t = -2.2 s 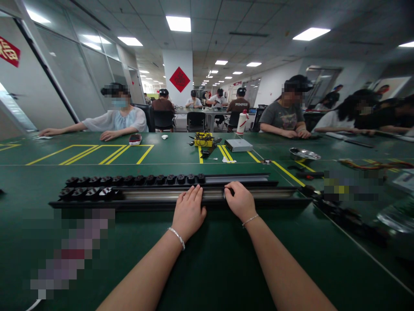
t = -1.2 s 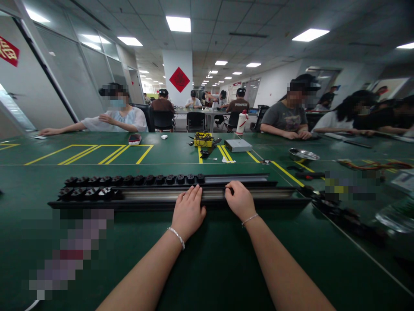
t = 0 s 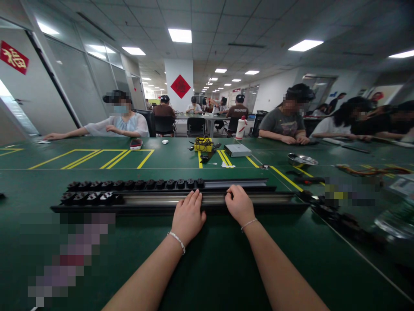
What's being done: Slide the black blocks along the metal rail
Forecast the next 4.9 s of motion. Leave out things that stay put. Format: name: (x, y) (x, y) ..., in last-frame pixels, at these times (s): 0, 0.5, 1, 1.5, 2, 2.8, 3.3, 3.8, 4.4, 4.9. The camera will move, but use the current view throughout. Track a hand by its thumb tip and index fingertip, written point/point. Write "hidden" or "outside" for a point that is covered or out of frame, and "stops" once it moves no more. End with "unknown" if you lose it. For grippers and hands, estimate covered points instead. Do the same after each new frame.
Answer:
left hand: (204, 211)/(203, 194) (204, 211)/(203, 194) (214, 213)/(212, 193) (221, 211)/(219, 193) stops

